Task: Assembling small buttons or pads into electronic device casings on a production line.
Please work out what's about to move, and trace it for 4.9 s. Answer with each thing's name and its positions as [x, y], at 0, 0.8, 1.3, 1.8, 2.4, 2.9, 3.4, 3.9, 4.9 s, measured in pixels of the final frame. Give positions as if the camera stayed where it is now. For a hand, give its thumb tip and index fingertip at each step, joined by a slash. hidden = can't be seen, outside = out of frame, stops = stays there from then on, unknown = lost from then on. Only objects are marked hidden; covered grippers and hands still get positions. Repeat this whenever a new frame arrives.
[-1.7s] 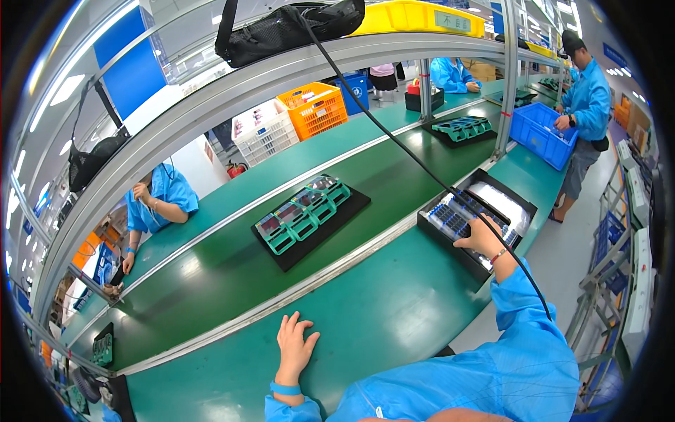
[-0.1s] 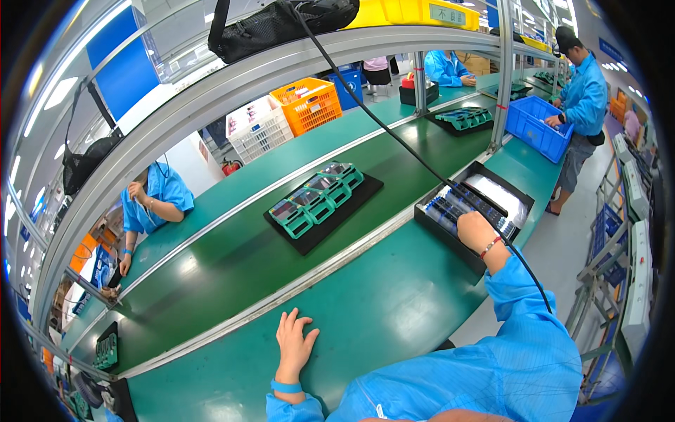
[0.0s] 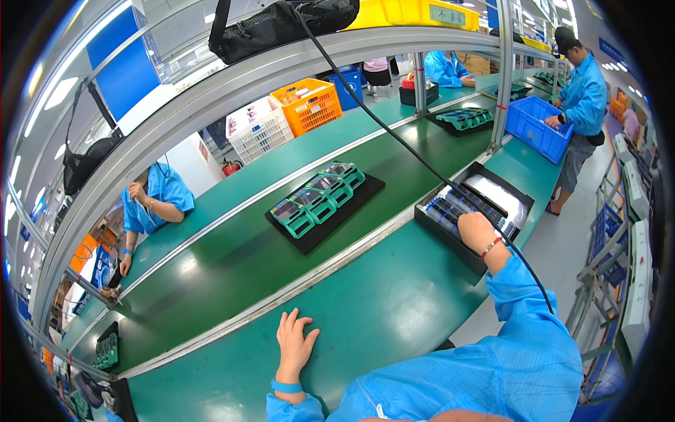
sheet of small black adhesive pads: [447, 217] [269, 308] [309, 335] [320, 347] [325, 351] [318, 339] [316, 341] [319, 346] [298, 344]
left hand: [316, 333]/[308, 322] [277, 312]/[281, 303] [279, 320]/[282, 325] [278, 327]/[279, 327] [284, 332]/[286, 331] [274, 326]/[278, 324] [274, 329]/[277, 329] [274, 331]/[276, 333] [270, 324]/[266, 321]
right hand: [464, 226]/[464, 228] [293, 329]/[289, 315] [286, 318]/[284, 324] [289, 337]/[289, 342] [290, 344]/[291, 342] [287, 332]/[287, 335] [288, 336]/[284, 338] [286, 345]/[284, 344] [278, 320]/[275, 314]

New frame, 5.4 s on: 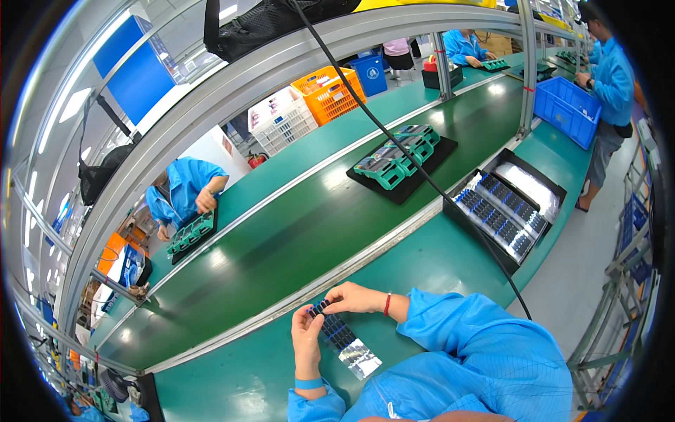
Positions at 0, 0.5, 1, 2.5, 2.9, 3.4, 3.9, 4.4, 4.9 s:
left hand: [317, 313]/[313, 310] [316, 312]/[316, 310] [320, 310]/[321, 314] [327, 307]/[334, 312] [331, 305]/[337, 311] [329, 305]/[334, 305] [337, 302]/[341, 310] [338, 305]/[340, 317] [338, 306]/[338, 317]
right hand: [326, 313]/[324, 310] [325, 311]/[324, 308] [329, 307]/[326, 304] [340, 298]/[338, 297] [341, 296]/[338, 295] [340, 280]/[334, 282] outside [268, 411]/[218, 420] outside

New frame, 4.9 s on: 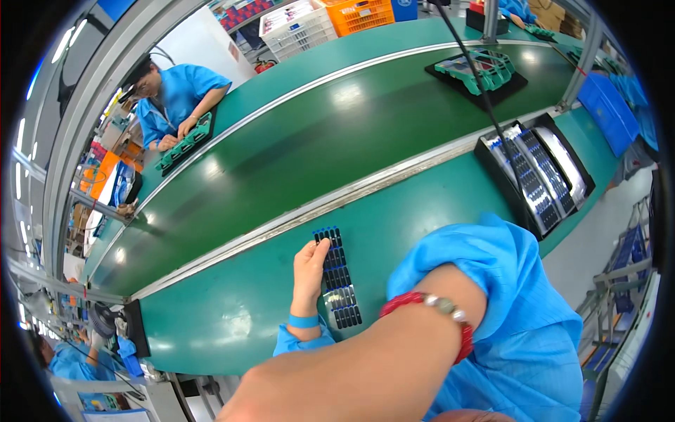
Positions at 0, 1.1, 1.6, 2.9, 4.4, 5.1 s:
sheet of small black adhesive pads: [336, 277] [340, 269] [346, 273] [354, 267] stops
left hand: [329, 239]/[327, 252] [320, 234]/[325, 243] [330, 238]/[333, 248] [333, 237]/[331, 254] [336, 237]/[339, 248] [334, 237]/[342, 240]
right hand: outside [342, 231]/[341, 216] [341, 235]/[343, 232] [341, 229]/[343, 228] stops

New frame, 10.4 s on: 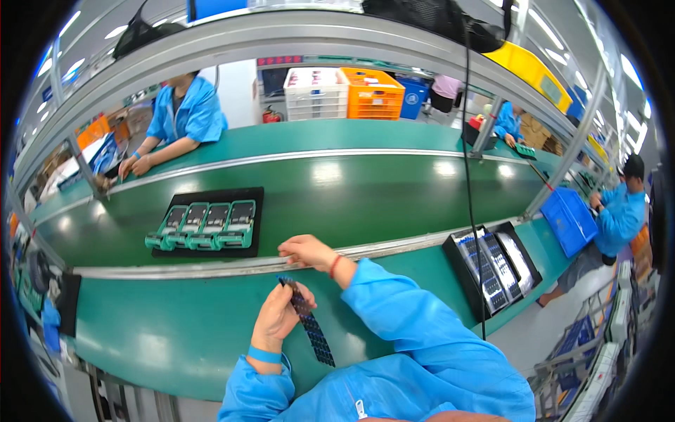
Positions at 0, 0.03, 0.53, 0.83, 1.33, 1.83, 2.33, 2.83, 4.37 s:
sheet of small black adhesive pads: [310, 323] [307, 324] [305, 332] [302, 329] [180, 310] [176, 288] [172, 268] [171, 250] [187, 320]
flat black foam tray: [211, 223] [211, 223] [208, 226] [212, 227] [211, 220] [163, 190] stops
pair of green device casings: [180, 227] [180, 227] [180, 227] [178, 226] [192, 240] [183, 230] [194, 235] [177, 184] [226, 248]
pair of green device casings: [227, 225] [227, 225] [227, 225] [230, 230] [285, 238] [269, 231] [273, 232] [288, 165] [292, 227]
left hand: [287, 285]/[299, 292] [284, 285]/[297, 295] [283, 290]/[298, 301] [275, 290]/[295, 301] [179, 288]/[185, 296] [215, 298]/[215, 292] [220, 295]/[216, 286] [148, 188]/[163, 188] [194, 290]/[194, 293]
right hand: [284, 246]/[282, 250] [276, 244]/[274, 248] [251, 241]/[258, 244] [249, 254]/[257, 254] [347, 254]/[352, 253] [281, 278]/[275, 249] [278, 285]/[269, 253] [327, 153]/[316, 160] [209, 287]/[212, 279]

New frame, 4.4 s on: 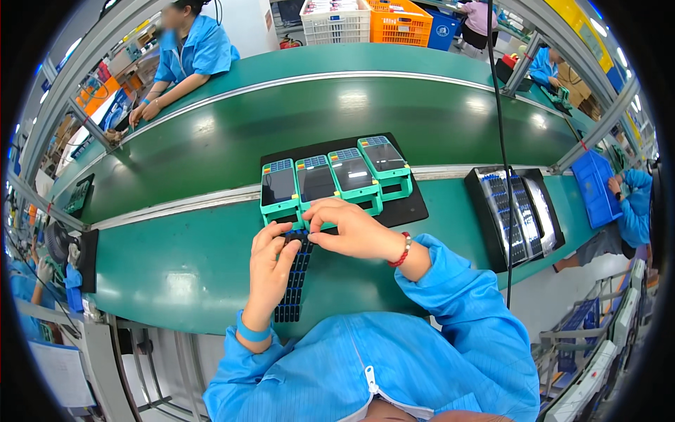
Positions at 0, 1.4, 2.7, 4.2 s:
sheet of small black adhesive pads: [293, 276] [282, 275] [330, 245] [372, 234]
left hand: [295, 245]/[292, 247] [278, 240]/[277, 236] [324, 244]/[317, 243] [364, 230]/[359, 228]
right hand: [316, 241]/[318, 233] [295, 208]/[299, 195] [339, 202]/[345, 183] [380, 194]/[392, 171]

